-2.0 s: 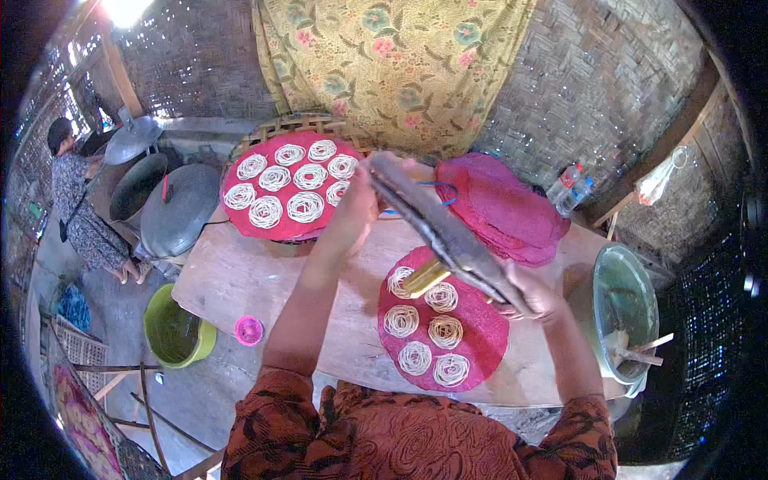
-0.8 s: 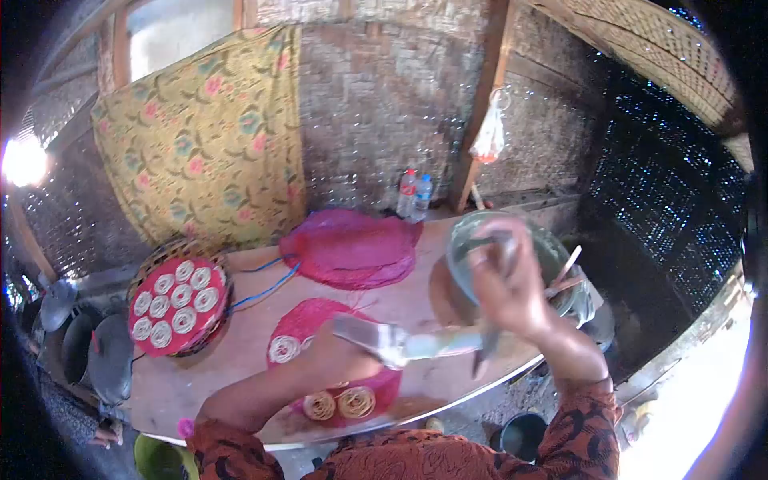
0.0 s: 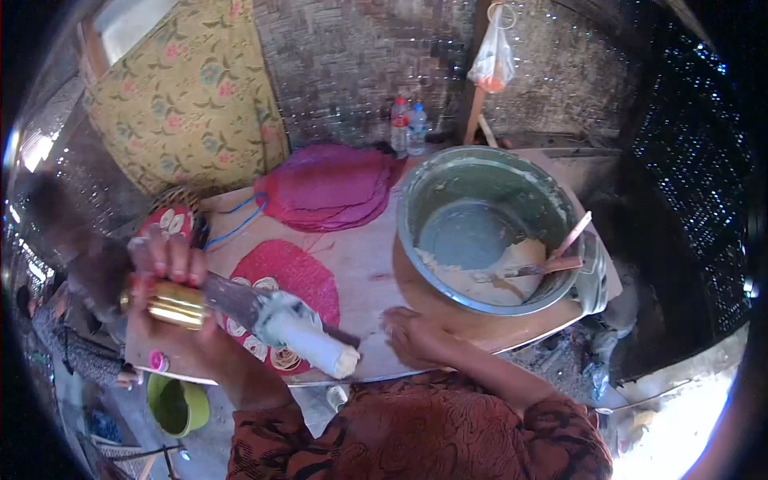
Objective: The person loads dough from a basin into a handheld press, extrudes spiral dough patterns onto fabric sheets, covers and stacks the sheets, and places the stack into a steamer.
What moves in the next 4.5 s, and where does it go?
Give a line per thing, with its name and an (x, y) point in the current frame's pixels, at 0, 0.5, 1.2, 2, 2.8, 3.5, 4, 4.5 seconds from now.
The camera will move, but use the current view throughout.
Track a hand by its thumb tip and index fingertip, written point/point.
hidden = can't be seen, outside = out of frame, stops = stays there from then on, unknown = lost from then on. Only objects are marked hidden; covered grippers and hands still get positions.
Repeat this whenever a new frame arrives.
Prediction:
wooden press handle with brass barrel: (126, 294) (245, 268) (251, 255) (297, 289) (386, 215) (387, 214) (417, 191) (444, 181)
wooden press plunger with white peg: (288, 324) (338, 353) (345, 297) (368, 300) (398, 314) (397, 317) (314, 201) (347, 217)
dough-scooping knife: (542, 268) (542, 268) (541, 269) (491, 277) (505, 299) (487, 277) (562, 224) (525, 207)
left hand: (134, 288)/(148, 279) (259, 272)/(262, 274) (268, 256)/(266, 245) (305, 286)/(293, 275) (393, 215)/(392, 226) (394, 215)/(394, 225) (432, 188)/(423, 168) (471, 182)/(455, 167)
right hand: (389, 334)/(384, 319) (389, 323)/(375, 325) (482, 281)/(471, 272) (507, 277)/(495, 270) (521, 292)/(514, 290) (510, 279)/(491, 271) (617, 230)/(606, 217) (592, 241)/(583, 216)

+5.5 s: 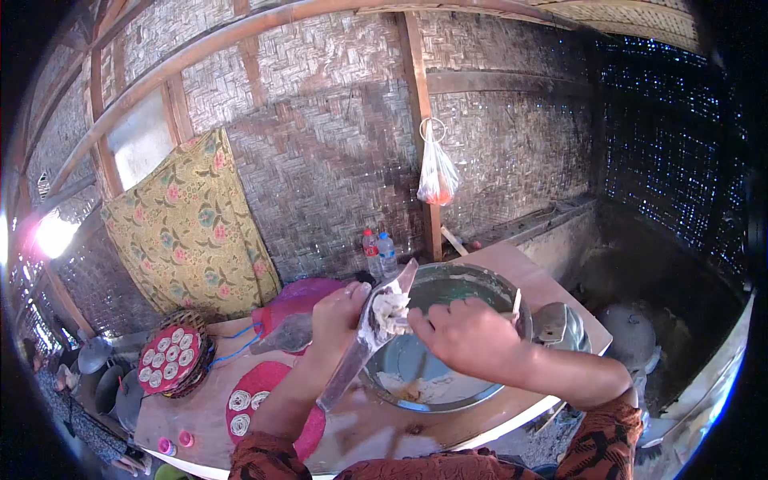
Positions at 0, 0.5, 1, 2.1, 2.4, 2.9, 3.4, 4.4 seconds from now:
wooden press handle with brass barrel: (378, 318) (376, 331) (349, 312) (206, 338) (204, 374) (211, 418) (221, 400) (214, 350)
wooden press plunger with white peg: (288, 336) (297, 347) (291, 356) (279, 398) (271, 377) (186, 399) (233, 371) (218, 334)
dough-scooping knife: (406, 319) (409, 330) (363, 289) (459, 364) stops
left hand: (379, 307)/(367, 292) (381, 320)/(368, 305) (358, 303)/(349, 293) (206, 338)/(214, 334) (214, 371)/(213, 360) (222, 441)/(228, 425) (172, 365)/(192, 342) (194, 318)/(199, 315)
right hand: (446, 333)/(430, 317) (448, 339)/(434, 321) (421, 345)/(404, 315) (305, 375)/(288, 392) (271, 359)/(262, 373) (187, 425)/(187, 382) (222, 397)/(235, 398) (223, 346)/(234, 360)

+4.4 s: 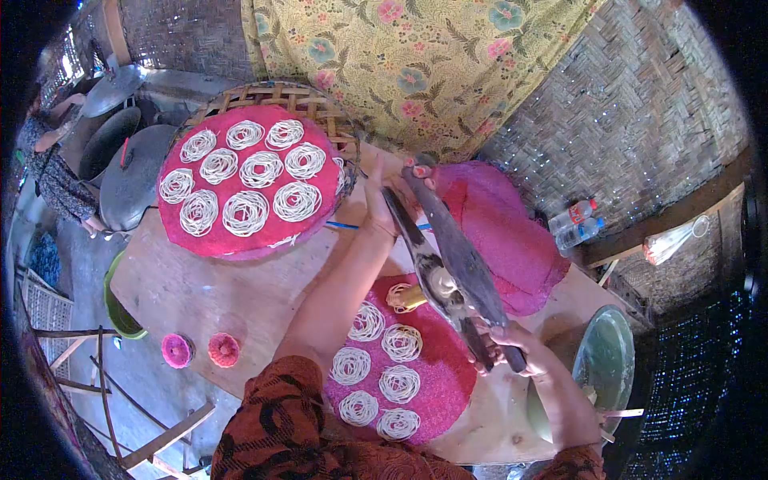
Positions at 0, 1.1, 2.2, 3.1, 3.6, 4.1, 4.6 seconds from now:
wooden press handle with brass barrel: (432, 286) (468, 287) (475, 308) (234, 440) (221, 431) (433, 378) (475, 354)
wooden press plunger with white peg: (468, 266) (498, 273) (497, 298) (269, 453) (252, 444) (483, 384) (495, 341)
left hand: (379, 152)/(407, 163) (434, 153)/(459, 177) (434, 189)/(452, 212) unknown
right hand: (497, 329)/(476, 339) (521, 325)/(494, 339) (519, 342)/(511, 359) (423, 312)/(414, 301) (423, 314)/(416, 299) (502, 426)/(460, 411) (521, 372)/(502, 395)

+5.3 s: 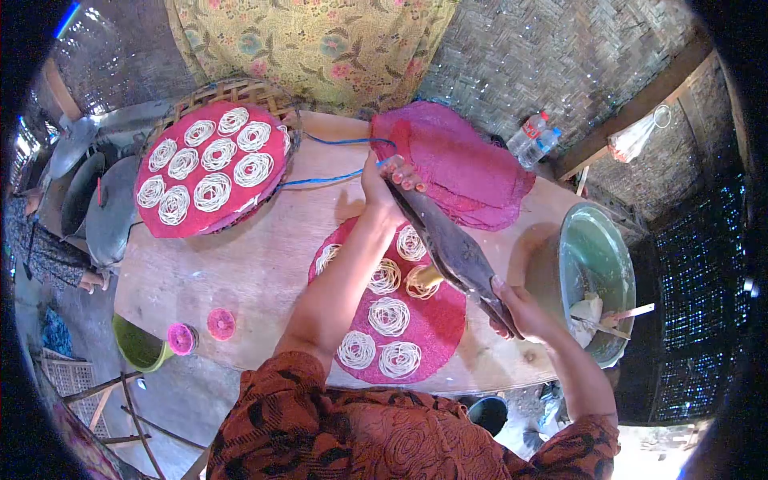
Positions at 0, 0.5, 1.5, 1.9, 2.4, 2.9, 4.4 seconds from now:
wooden press handle with brass barrel: (439, 269) (427, 257) (468, 325) (464, 341) (469, 318) hidden (257, 410)
wooden press plunger with white peg: (460, 256) (443, 246) (488, 312) (481, 325) (487, 307) (470, 280) (276, 431)
left hand: (378, 149)/(389, 172) (377, 146)/(387, 171) (407, 197)/(424, 224) (403, 216)/(420, 243) (423, 194)/(429, 221) (373, 178)/(383, 206) (94, 375)/(155, 421)
right hand: (498, 280)/(492, 311) (476, 275)/(469, 299) (522, 333)/(513, 366) (516, 346)/(509, 377) (532, 314)/(491, 327) (468, 319)/(441, 315) (459, 329)/(450, 315)

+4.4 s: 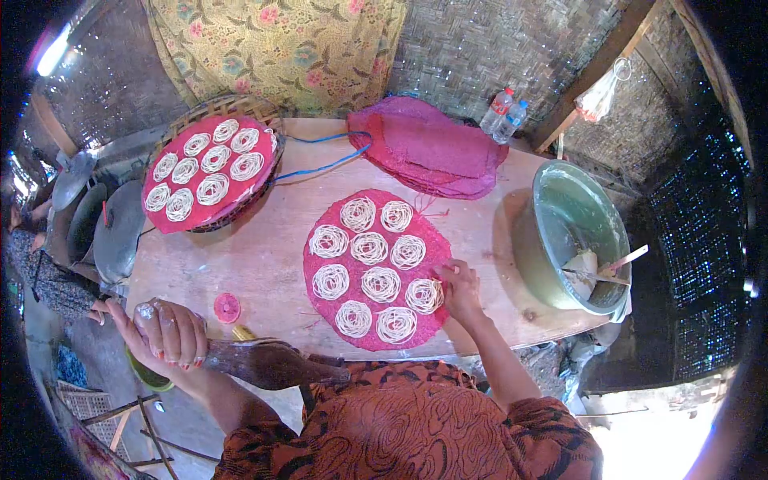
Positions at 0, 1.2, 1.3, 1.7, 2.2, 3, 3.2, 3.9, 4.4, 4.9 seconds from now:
wooden press handle with brass barrel: (250, 341) hidden hidden (447, 305) (536, 266) (474, 289) (291, 367) (470, 352) (607, 229) (624, 227)
wooden press plunger with white peg: (266, 364) (362, 357) (362, 373) (478, 431) (680, 301) (503, 257) (403, 327) (480, 304) (592, 200) (601, 206)
dough-scooping knife: (598, 276) (598, 276) (598, 276) (598, 276) (594, 276) (589, 276) (576, 273) (560, 284) (614, 262) (616, 238)
left hand: (105, 302)/(154, 354) (375, 383)/(370, 347) (390, 395)/(390, 370) (477, 397)/(483, 375) (543, 285)/(544, 269) (493, 303)/(459, 239) (332, 399)/(269, 348) (485, 285)/(462, 257) (607, 224)/(609, 207) (624, 227)/(630, 207)
right hand: (448, 287)/(437, 273) (413, 375)/(409, 359) (425, 376)/(425, 360) (473, 458)/(450, 417) (713, 252)/(717, 224) (602, 293)/(600, 291) (601, 275)/(598, 270) (581, 289)/(571, 285) (654, 280)/(641, 272) (656, 270)/(658, 252)

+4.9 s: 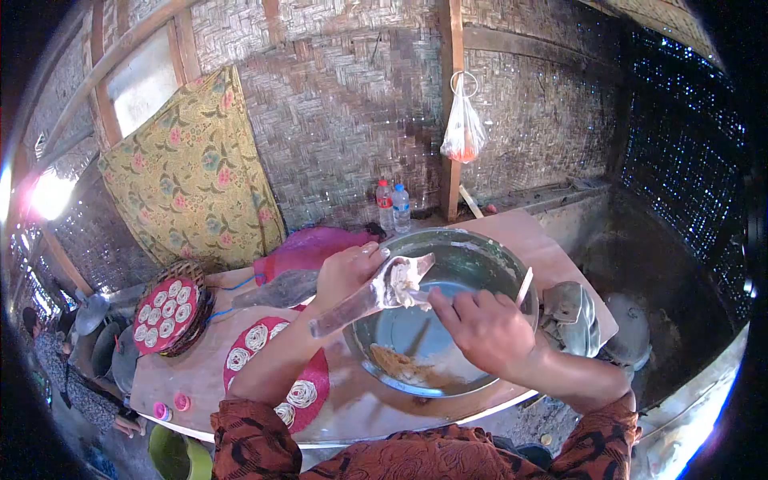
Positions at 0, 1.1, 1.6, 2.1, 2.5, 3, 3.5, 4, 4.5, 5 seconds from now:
wooden press handle with brass barrel: (390, 286) (271, 212) (212, 307) (233, 378) (250, 390) (229, 368) (245, 348) (288, 340) (277, 332) (266, 332)
wooden press plunger with white peg: (288, 288) (270, 288) (295, 373) (234, 351) (240, 368) (245, 362) (273, 332) (302, 324) (289, 319) (276, 320)
dough-scooping knife: (420, 296) (457, 326) (484, 339) stops
left hand: (394, 285)/(387, 259) (291, 218)/(276, 205) (217, 305)/(222, 296) (244, 398)/(247, 379) (254, 415)/(262, 401) (232, 393)/(243, 370) (224, 365)/(240, 334) (268, 264)/(288, 267) (256, 270)/(265, 271) (247, 269)/(256, 273)
right hand: (468, 316)/(446, 293) (484, 338)/(472, 324) (337, 355)/(299, 393) (230, 377)/(252, 337) (231, 385)/(261, 371) (323, 332)/(345, 327) (263, 372)/(280, 382) (316, 345)/(314, 370) (298, 339)/(306, 360) (285, 341)/(296, 368)

